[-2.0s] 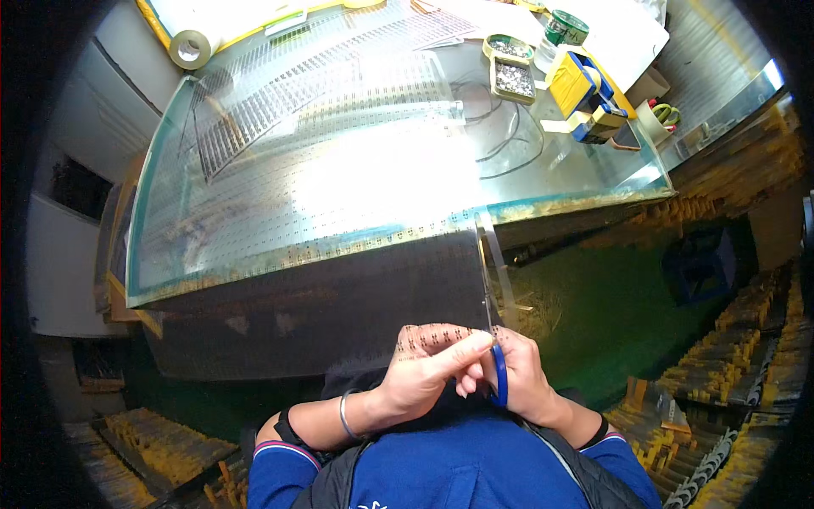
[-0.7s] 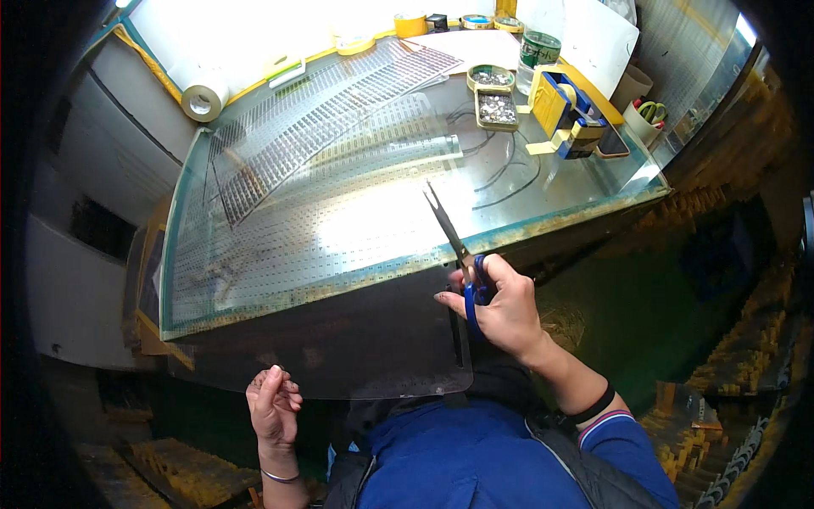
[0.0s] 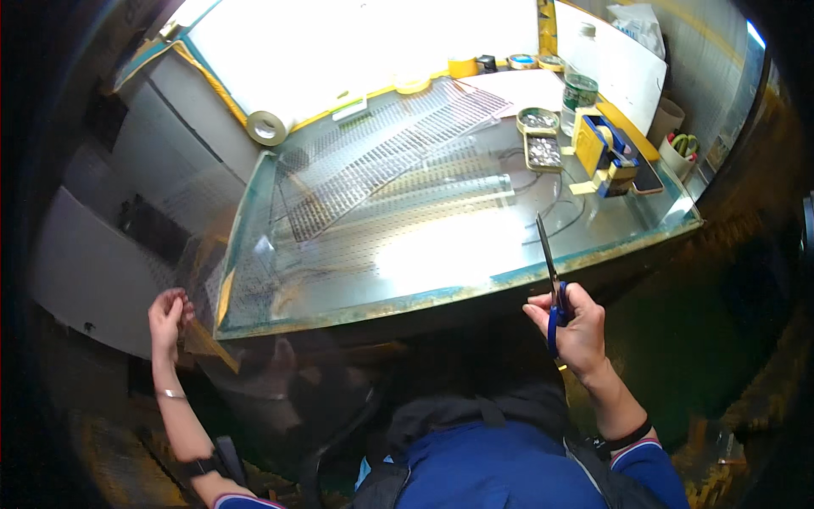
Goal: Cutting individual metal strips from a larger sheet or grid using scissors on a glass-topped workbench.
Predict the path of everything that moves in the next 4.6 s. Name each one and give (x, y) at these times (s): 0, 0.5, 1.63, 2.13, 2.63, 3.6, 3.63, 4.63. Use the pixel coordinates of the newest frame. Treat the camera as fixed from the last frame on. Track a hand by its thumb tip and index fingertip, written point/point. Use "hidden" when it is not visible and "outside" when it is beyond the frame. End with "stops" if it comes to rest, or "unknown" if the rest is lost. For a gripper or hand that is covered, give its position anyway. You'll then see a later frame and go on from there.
blue-handled scissors: (555, 288) (565, 303) (526, 371) (530, 380) (528, 379) (528, 376) (528, 376) (540, 381)
clear film sheet with small marks: (350, 280) (363, 200) hidden hidden hidden hidden hidden hidden
clear film sheet with small marks: hidden (359, 263) (391, 266) (393, 272) (388, 288) (389, 319) (389, 319) (369, 290)
left hand: (180, 298)/(181, 291) (346, 219)/(353, 195) (496, 314)/(506, 309) (502, 326)/(511, 323) (501, 349)/(508, 342) (510, 385)/(517, 378) (510, 385)/(516, 378) (466, 331)/(478, 341)
right hand: (532, 309)/(551, 302) (540, 338)/(548, 334) (533, 379)/(514, 413) (518, 395)/(522, 415) (514, 400)/(522, 416) (518, 393)/(517, 407) (518, 394)/(517, 408) (536, 405)/(542, 415)

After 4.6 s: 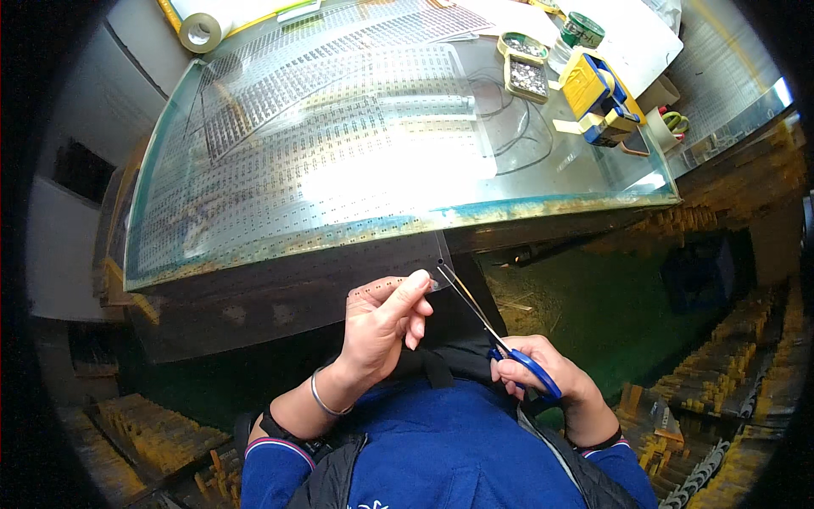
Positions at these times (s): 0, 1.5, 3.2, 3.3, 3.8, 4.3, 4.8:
blue-handled scissors: (497, 340) (488, 345) (491, 328) (491, 328) (490, 325) (591, 273) (496, 201)
clear film sheet with small marks: (293, 216) (299, 222) (317, 251) (318, 253) (321, 251) (317, 249) (257, 92)
left hand: (415, 275)/(428, 288) (439, 291)/(443, 298) (479, 338)/(482, 353) (481, 340)/(483, 354) (483, 342)/(490, 352) (464, 357)/(472, 366) outside/(335, 23)
right hand: (495, 369)/(498, 378) (474, 372)/(491, 389) (477, 354)/(488, 357) (477, 354)/(489, 357) (474, 353)/(488, 354) (522, 289)/(534, 265) (443, 249)/(461, 239)

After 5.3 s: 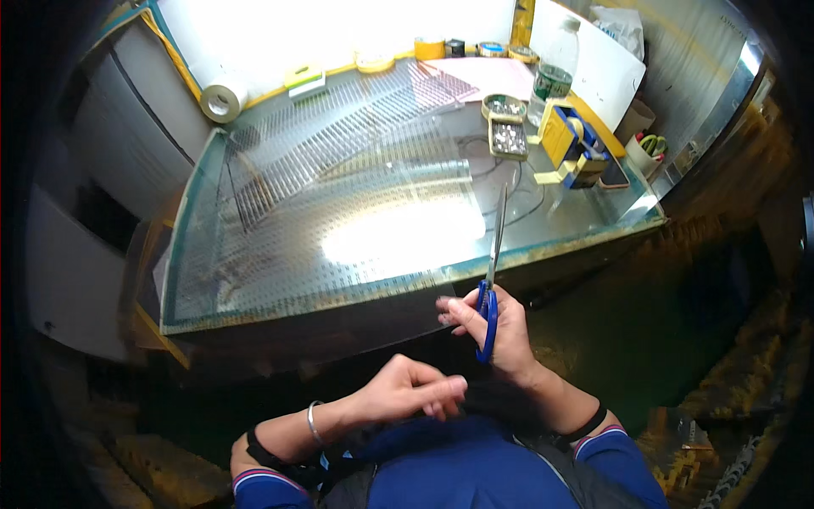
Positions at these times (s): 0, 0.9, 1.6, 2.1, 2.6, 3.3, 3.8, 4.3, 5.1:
blue-handled scissors: (491, 280) (486, 367) (487, 372) (491, 370) (494, 362) (504, 365) (495, 372) (492, 370) (487, 369)
clear film sheet with small marks: (324, 274) (331, 264) (337, 283) (337, 293) (343, 309) (338, 304) (320, 276) (323, 281) (336, 293)
left hand: (452, 375)/(456, 381) (447, 318)/(455, 311) (459, 333)/(467, 332) (467, 349)/(473, 348) (477, 371)/(483, 371) (463, 362)/(472, 361) (421, 325)/(434, 333) (436, 331)/(438, 339) (458, 341)/(458, 353)
right hand: (460, 305)/(464, 306) (504, 371)/(474, 414) (475, 390)/(483, 409) (478, 388)/(489, 406) (484, 382)/(480, 397) (490, 387)/(497, 403) (490, 394)/(504, 404) (488, 393)/(500, 411) (474, 393)/(499, 400)

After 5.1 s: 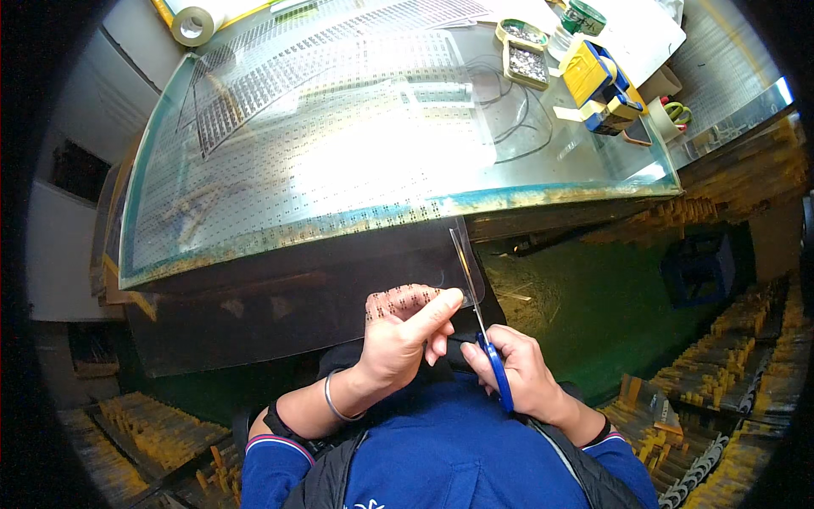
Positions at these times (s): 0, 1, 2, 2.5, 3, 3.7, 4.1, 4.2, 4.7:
blue-handled scissors: (481, 326) (487, 318) (545, 226) (597, 154) (474, 124) (512, 132) (509, 128) (500, 129) (489, 123)
clear film sheet with small marks: (305, 227) (313, 245) (293, 243) (285, 182) (334, 125) stops
film sheet with black grid: (308, 59) (308, 59) (308, 59) (308, 59) (308, 59) (308, 59) (337, 20) (324, 13) hidden
film sheet with black grid: (286, 41) (286, 41) (286, 41) (286, 41) (286, 41) (286, 41) (313, 22) (302, 20) outside
left hand: (452, 293)/(452, 308) (474, 324)/(468, 350) (403, 321)/(425, 319) (118, 296)/(115, 287) (165, 153)/(157, 132) (304, 34)/(288, 11) (297, 27)/(283, 16) (294, 15)/(284, 3) unknown
right hand: (465, 354)/(492, 363) (471, 346)/(484, 350) (482, 273)/(505, 268) (526, 176)/(549, 178) (481, 155)/(502, 121) (492, 154)/(521, 130) (490, 149)/(521, 124) (488, 153)/(517, 126) (482, 149)/(512, 133)

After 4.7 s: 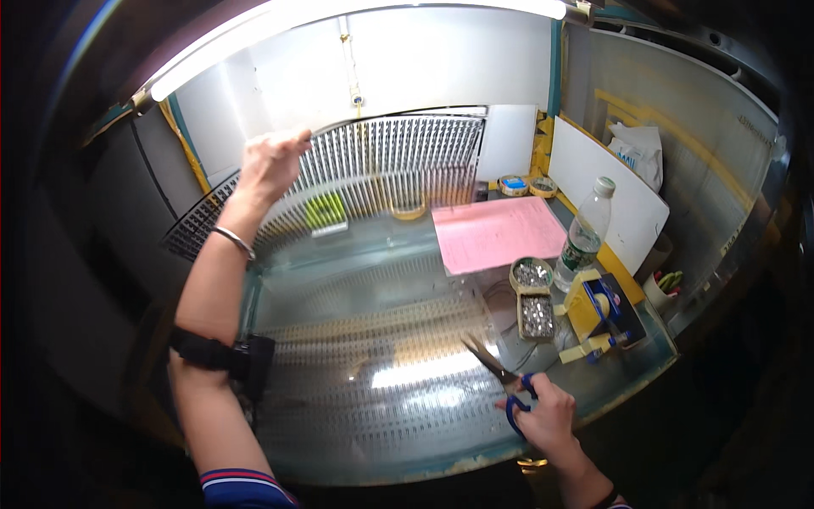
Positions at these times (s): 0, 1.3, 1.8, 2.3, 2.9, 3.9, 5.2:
blue-handled scissors: (509, 380) (549, 442) (536, 436) (536, 464) outside (550, 485) outside
film sheet with black grid: (350, 191) (384, 411) (397, 413) (384, 433) (405, 428) (385, 440) (396, 432)
film sheet with black grid: (343, 172) (372, 377) (374, 369) stops
left hand: (300, 142)/(304, 137) (390, 479)/(392, 461) (463, 493)/(463, 477) outside/(492, 503) (510, 470)/(514, 468) (463, 471)/(473, 470) (508, 473)/(514, 467)
right hand: (504, 402)/(526, 385) (523, 460)/(533, 460) (499, 466)/(508, 463) (506, 493)/(511, 491) outside (531, 503)/outside outside

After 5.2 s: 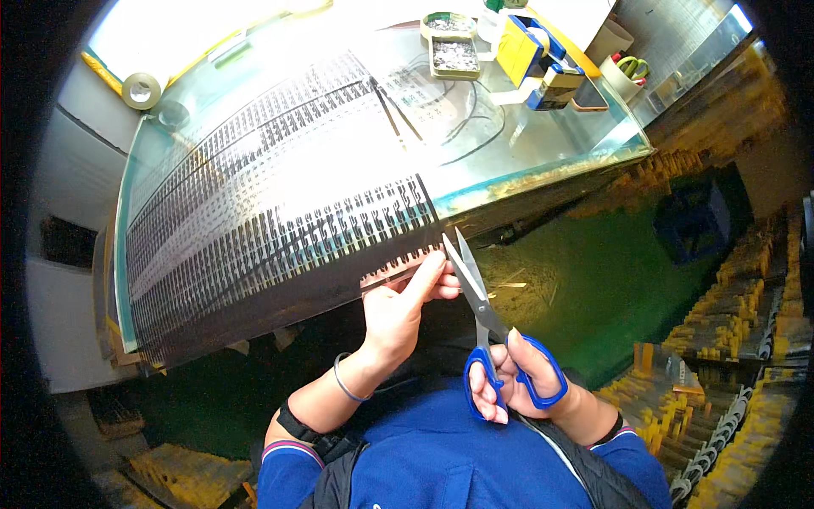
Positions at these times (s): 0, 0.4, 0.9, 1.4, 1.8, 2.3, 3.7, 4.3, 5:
blue-handled scissors: (488, 323) (473, 329) (473, 336) (478, 337) (479, 339) (480, 334) (475, 335) (472, 344) (471, 333)
film sheet with black grid: (286, 223) (286, 227) (282, 243) (281, 256) (290, 270) (297, 283) (260, 256) (268, 257) (282, 268)
left hand: (437, 262)/(446, 254) (439, 265)/(449, 266) (437, 272)/(445, 274) (441, 299)/(448, 301) (446, 321)/(454, 330) (457, 344)/(463, 350) (400, 291)/(410, 296) (420, 296)/(424, 299) (439, 318)/(448, 332)
right hand: (516, 327)/(479, 388) (472, 348)/(459, 381) (458, 357)/(466, 382) (461, 364)/(475, 383) (462, 367)/(473, 382) (468, 356)/(468, 374) (480, 364)/(488, 382) (456, 372)/(481, 385) (454, 360)/(480, 373)

